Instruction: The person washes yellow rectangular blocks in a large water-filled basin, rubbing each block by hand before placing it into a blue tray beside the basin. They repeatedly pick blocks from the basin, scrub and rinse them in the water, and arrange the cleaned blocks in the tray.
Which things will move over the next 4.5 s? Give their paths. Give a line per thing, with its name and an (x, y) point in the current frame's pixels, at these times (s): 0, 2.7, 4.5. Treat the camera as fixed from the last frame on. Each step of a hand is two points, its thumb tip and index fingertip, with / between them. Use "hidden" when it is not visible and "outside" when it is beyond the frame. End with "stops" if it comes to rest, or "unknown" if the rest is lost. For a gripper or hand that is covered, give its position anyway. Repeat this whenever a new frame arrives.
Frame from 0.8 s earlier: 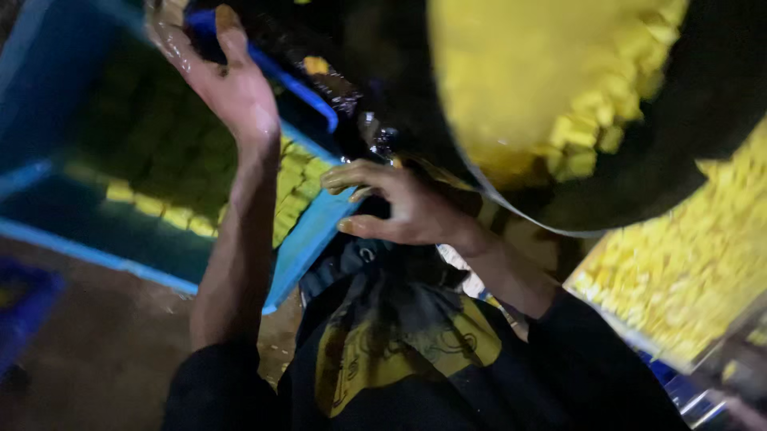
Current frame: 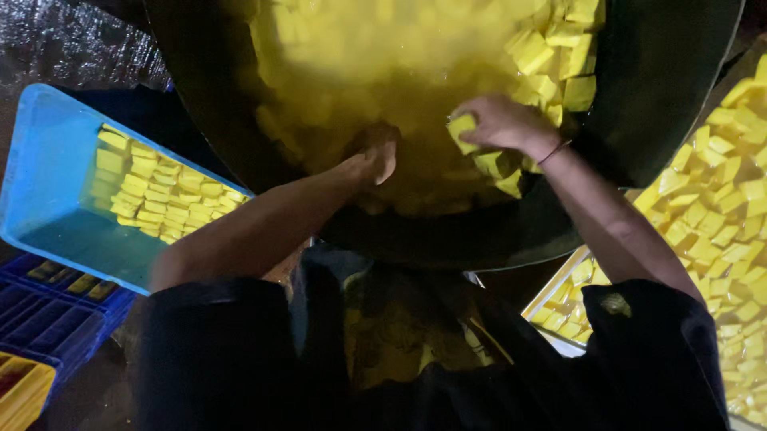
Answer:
stack of yellow blocks: (464, 132) (217, 85) hidden
left hand: (395, 168)/(391, 164) (158, 76)/(173, 46) (205, 171)/(201, 177)
right hand: (463, 140)/(458, 120) (322, 104)/(317, 85) (78, 205)/(75, 175)

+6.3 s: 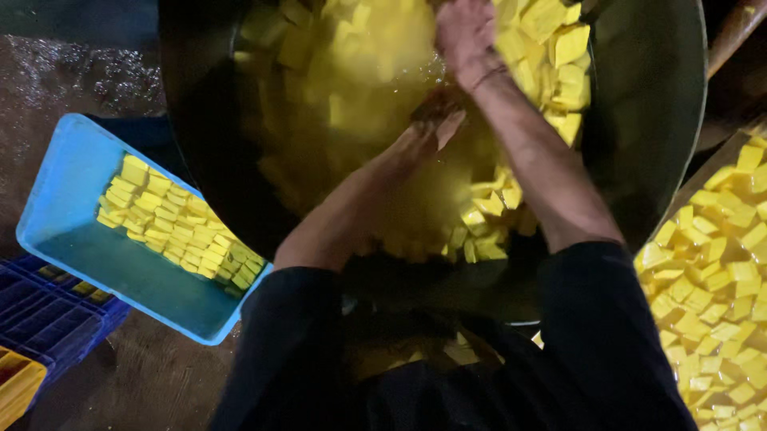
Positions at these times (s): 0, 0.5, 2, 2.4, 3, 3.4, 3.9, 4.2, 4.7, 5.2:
stack of yellow blocks: hidden hidden hidden (178, 164) (172, 253) (211, 270) (266, 251) (233, 257) hidden hidden
left hand: (459, 132)/(467, 102) (456, 80)/(468, 55) unknown
right hand: (438, 17)/(449, 15) (462, 5)/outside (342, 100)/(357, 94) (354, 95)/(347, 87) (168, 282)/(152, 251) (209, 282)/(214, 253) (259, 253)/(269, 227) (241, 299)/(241, 261) (458, 211)/(446, 194) (464, 176)/(467, 170)

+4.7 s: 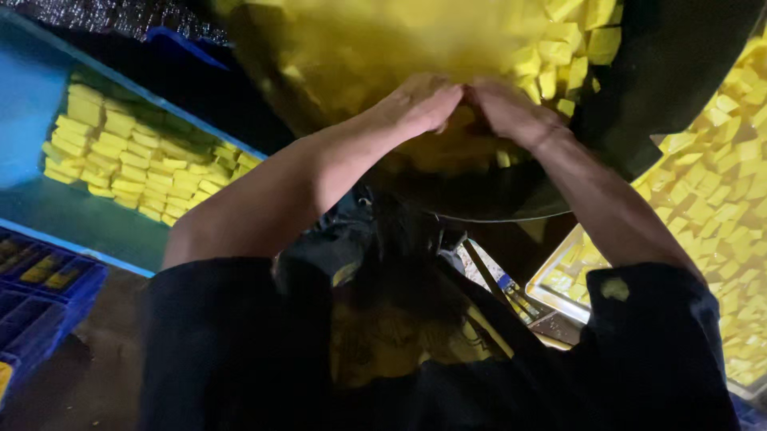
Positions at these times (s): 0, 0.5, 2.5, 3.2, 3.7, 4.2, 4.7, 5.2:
stack of yellow blocks: hidden (473, 88) outside outside (174, 63) (190, 214) (193, 254) (225, 235)
left hand: (447, 105)/(457, 95) (431, 124)/(438, 114) outside unknown
right hand: (471, 109)/(457, 93) (467, 80)/(467, 76) outside outside (354, 39)/outside (217, 225)/(153, 169) (220, 229)/(229, 214) (234, 232)/(234, 207)

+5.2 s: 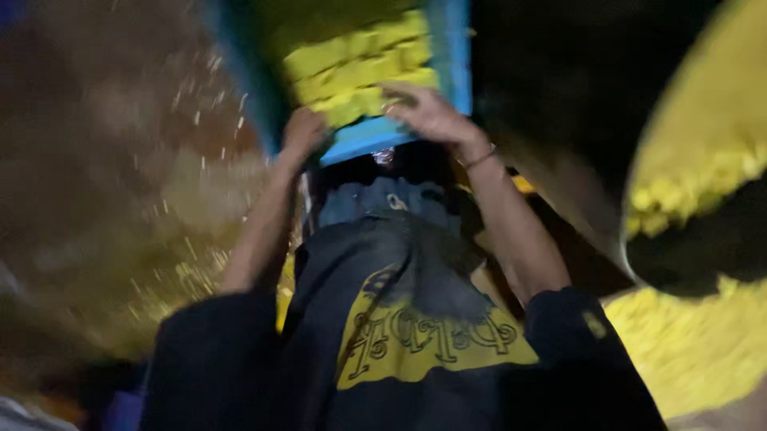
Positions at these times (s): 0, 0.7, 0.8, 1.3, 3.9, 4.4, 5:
stack of yellow blocks: hidden hidden hidden (668, 85) outside (539, 34) (374, 54)
left hand: (336, 114)/(330, 112) (615, 154)/(620, 137) (596, 160)/(601, 143) (653, 86)/(659, 55) outside outside (357, 13)/(382, 45)
right hand: (379, 111)/(376, 86) (632, 144)/(631, 136) (623, 141)/(619, 136) (738, 43)/(734, 42) (739, 55)/(741, 14) (536, 62)/outside (377, 60)/(398, 22)

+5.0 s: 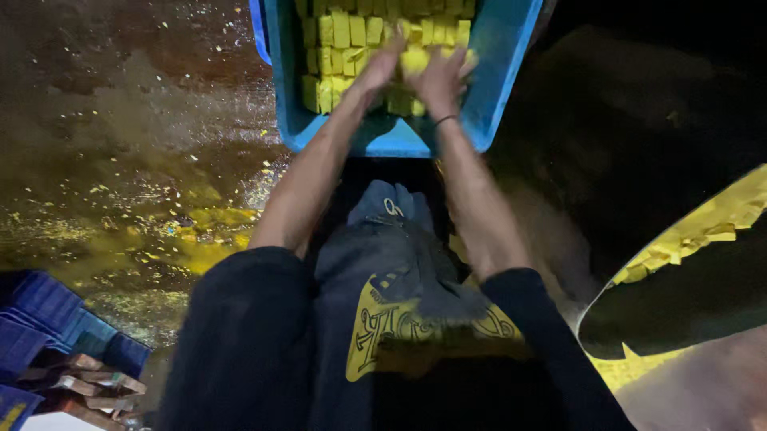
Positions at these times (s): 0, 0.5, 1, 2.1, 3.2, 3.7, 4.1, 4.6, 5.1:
stack of yellow blocks: (416, 62) (473, 95) hidden hidden hidden hidden hidden hidden hidden
stack of yellow blocks: hidden hidden hidden (651, 191) hidden hidden hidden (638, 134) (458, 112)
left hand: (412, 11)/(420, 49) (444, 25)/(417, 12) (598, 234)/(616, 222) (662, 201)/(679, 192) unknown
right hand: (413, 65)/(445, 34) (438, 132)/(466, 89) (588, 245)/(618, 232) (746, 167)/outside (631, 246)/(633, 238) (655, 146)/(666, 128) (667, 158)/(677, 138) (678, 195)/(706, 165) (463, 128)/(445, 89)

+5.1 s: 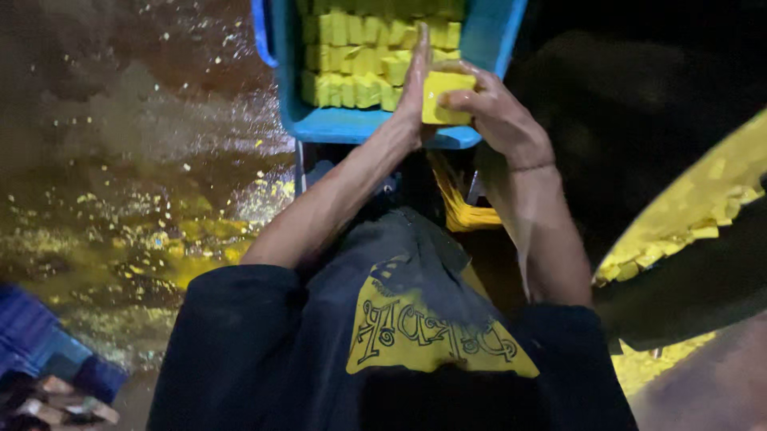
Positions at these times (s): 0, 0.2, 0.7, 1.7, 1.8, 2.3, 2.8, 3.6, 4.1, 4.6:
stack of yellow blocks: (447, 96) (378, 46) (369, 70) hidden hidden hidden hidden hidden hidden hidden
stack of yellow blocks: hidden hidden hidden hidden (547, 246) (592, 217) (647, 181) (669, 182) (681, 145) (699, 87)
handful of yellow blocks: hidden hidden hidden hidden hidden hidden hidden hidden (658, 224) (659, 197)
left hand: (421, 31)/(470, 62) (319, 26)/(363, 33) (355, 68)/(353, 58) (556, 238)/(549, 232) (555, 241)/(547, 234) (578, 229)/(573, 220) (661, 185)/(656, 169) (706, 146)/(711, 162) unknown
right hand: (453, 98)/(435, 68) (375, 35)/(364, 40) (380, 53)/(385, 28) (540, 244)/(545, 229) (548, 244)/(554, 232) (662, 185)/(678, 178) (665, 180)/(683, 175) (678, 190)/(682, 174) (671, 210)/(661, 207) (657, 192)/(659, 182)

